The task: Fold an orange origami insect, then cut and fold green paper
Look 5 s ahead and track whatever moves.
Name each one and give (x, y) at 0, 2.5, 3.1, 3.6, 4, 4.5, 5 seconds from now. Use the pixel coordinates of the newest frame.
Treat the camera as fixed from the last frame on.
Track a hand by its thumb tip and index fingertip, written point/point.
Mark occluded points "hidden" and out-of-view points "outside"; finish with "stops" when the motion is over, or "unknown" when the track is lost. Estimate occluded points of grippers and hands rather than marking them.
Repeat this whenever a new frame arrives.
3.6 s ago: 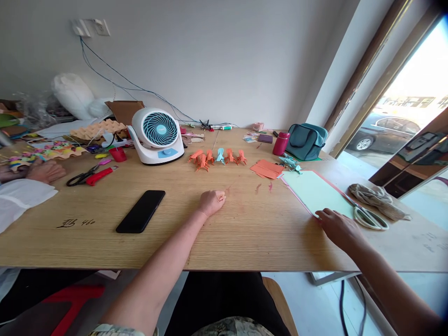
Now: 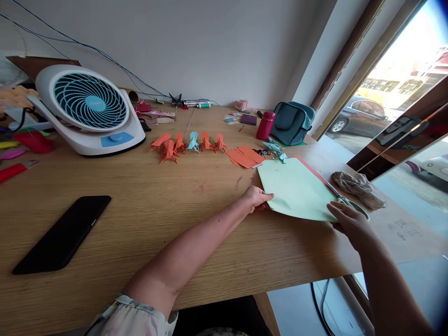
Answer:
light green paper sheet: (295, 189) (288, 194) (290, 194) (287, 185) (289, 181) (246, 199) (330, 182)
left hand: (274, 192)/(272, 195) (259, 224)/(267, 218) (256, 217)/(260, 224) (258, 208)/(257, 212) (257, 194)/(255, 196) (199, 210)/(200, 213) (193, 207)/(195, 197)

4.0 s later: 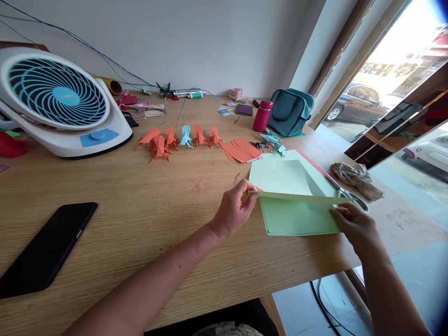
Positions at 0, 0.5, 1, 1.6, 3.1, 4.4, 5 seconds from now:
light green paper sheet: (293, 179) (246, 200) (333, 177) (266, 155) (203, 206) (204, 211) (206, 223)
left hand: (258, 195)/(256, 197) (195, 218)/(196, 221) (188, 211)/(190, 201) (195, 194)/(191, 179) (185, 200)/(199, 211) (208, 197)/(196, 190) (209, 216)/(198, 200)

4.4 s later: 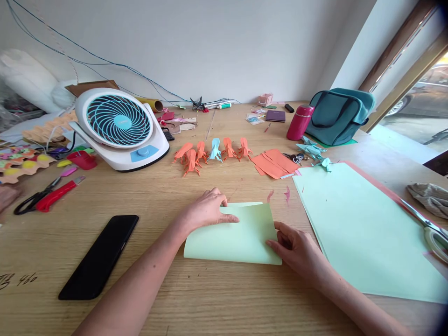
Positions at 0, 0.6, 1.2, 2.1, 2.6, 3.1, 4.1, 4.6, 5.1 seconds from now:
light green paper sheet: (234, 235) (237, 251) (243, 258) (245, 246) (240, 241) (242, 242) (241, 241) (241, 242) (241, 246)
left hand: (239, 220)/(226, 209) (240, 243)/(228, 221) (240, 250)/(231, 221) (244, 217)/(232, 222) (237, 218)/(227, 223) (238, 220)/(229, 224) (237, 219)/(228, 225) (237, 219)/(227, 225) (247, 215)/(240, 225)
right hand: (270, 240)/(272, 243) (271, 238)/(265, 224) (277, 238)/(269, 225) (277, 212)/(281, 220) (266, 205)/(283, 220) (267, 208)/(277, 221) (270, 206)/(284, 226) (272, 205)/(285, 227) (268, 208)/(287, 229)

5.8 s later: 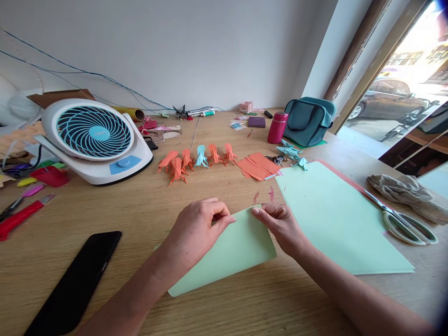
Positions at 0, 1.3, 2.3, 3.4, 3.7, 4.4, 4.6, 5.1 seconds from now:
light green paper sheet: (228, 249) (229, 229) (227, 222) stops
left hand: (231, 217)/(227, 228) (205, 210)/(197, 213) (204, 196)/(197, 202) (202, 197)/(200, 181) (203, 196)/(201, 180) (199, 191)/(195, 200) stops
right hand: (252, 210)/(270, 228) (262, 201)/(262, 203) stops

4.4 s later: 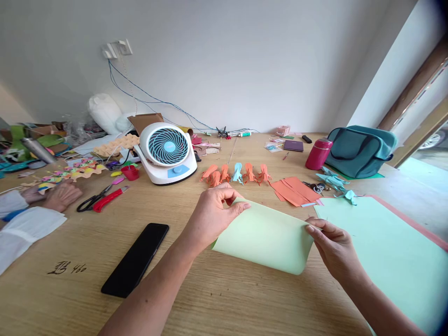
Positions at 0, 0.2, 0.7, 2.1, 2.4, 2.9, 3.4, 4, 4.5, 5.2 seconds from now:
light green paper sheet: (265, 236) (265, 236) (264, 237) (266, 235) (265, 237) (267, 265) (266, 274) (266, 276) (269, 277) (277, 281)
left hand: (248, 204)/(244, 210) (249, 202)/(242, 212) (247, 201)/(243, 210) (246, 199)/(238, 209) (245, 200)/(239, 211) (242, 223)/(231, 233) (234, 240)/(231, 246) (232, 239)/(246, 230) (251, 248)/(246, 260) (257, 269)/(262, 267)
right hand: (306, 227)/(305, 228) (306, 227)/(305, 228) (306, 227)/(305, 229) (308, 225)/(306, 230) (307, 225)/(304, 231) (293, 235)/(295, 245) (288, 246)/(288, 250) (286, 243)/(280, 245) (286, 245)/(278, 249) (288, 246)/(276, 249)

